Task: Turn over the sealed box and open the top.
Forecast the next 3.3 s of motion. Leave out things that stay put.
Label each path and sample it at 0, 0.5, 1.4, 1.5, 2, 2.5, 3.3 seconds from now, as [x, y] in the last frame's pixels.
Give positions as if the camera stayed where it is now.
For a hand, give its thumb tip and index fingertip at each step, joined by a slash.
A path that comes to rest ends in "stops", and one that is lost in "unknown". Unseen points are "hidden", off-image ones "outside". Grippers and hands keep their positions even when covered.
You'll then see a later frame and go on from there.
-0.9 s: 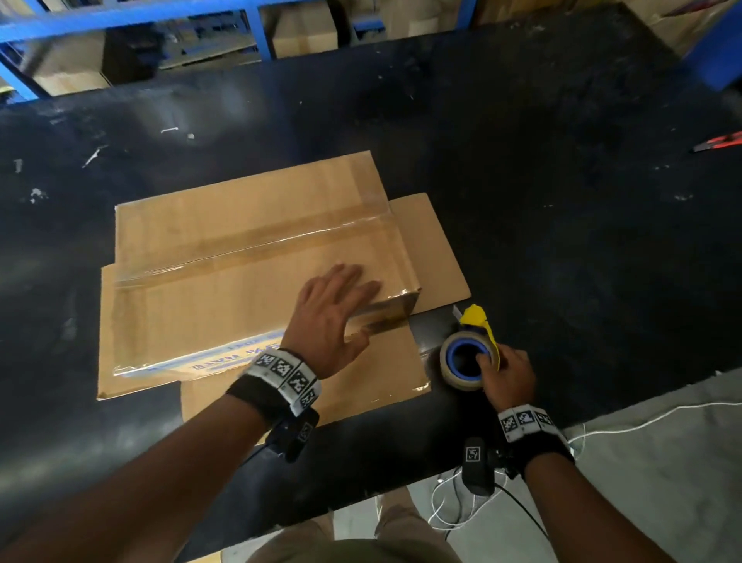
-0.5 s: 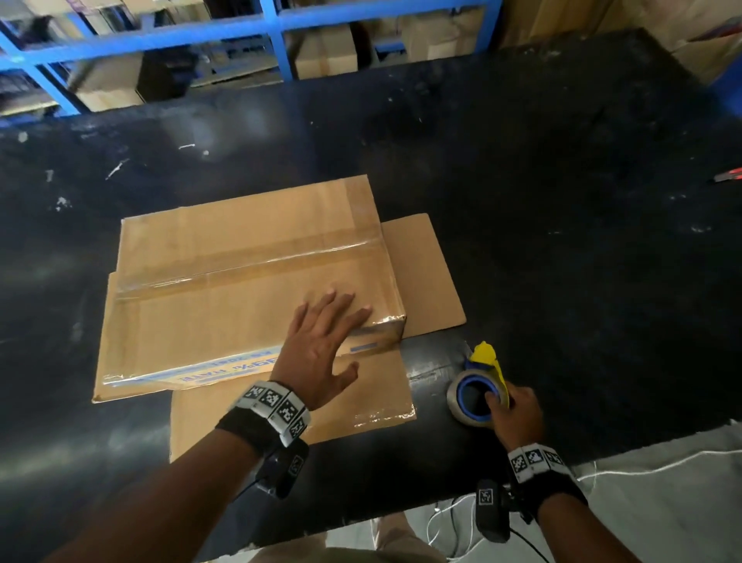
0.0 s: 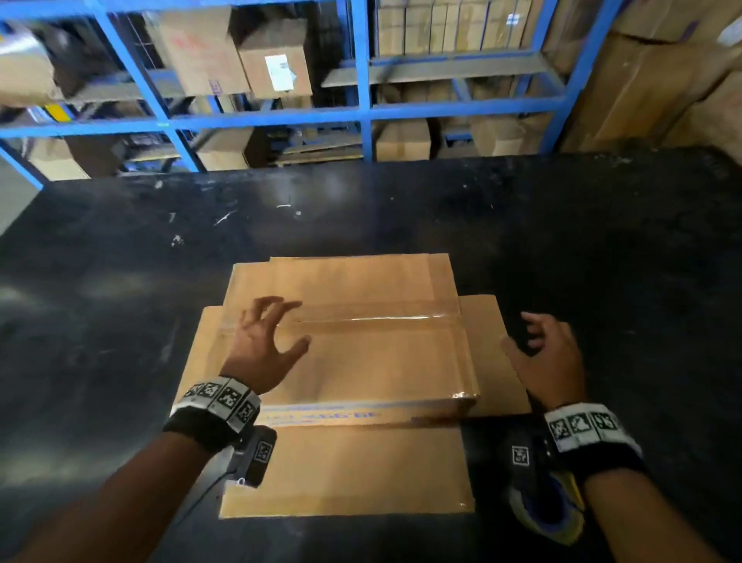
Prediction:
brown cardboard box: [348, 354] [331, 342] [298, 239] [272, 199] [291, 269] [296, 294] [306, 269]
left hand: [310, 338]/[300, 307] [272, 288]/[249, 259] [234, 190]/[186, 135] [199, 155]/[145, 97] [215, 289]/[202, 262] [207, 305]/[197, 271] [230, 259]/[207, 205]
right hand: [500, 340]/[519, 315] [400, 286]/[425, 252] [385, 175]/[427, 118] [384, 157]/[433, 83] [398, 281]/[429, 247] [411, 303]/[439, 254] [389, 253]/[424, 191]

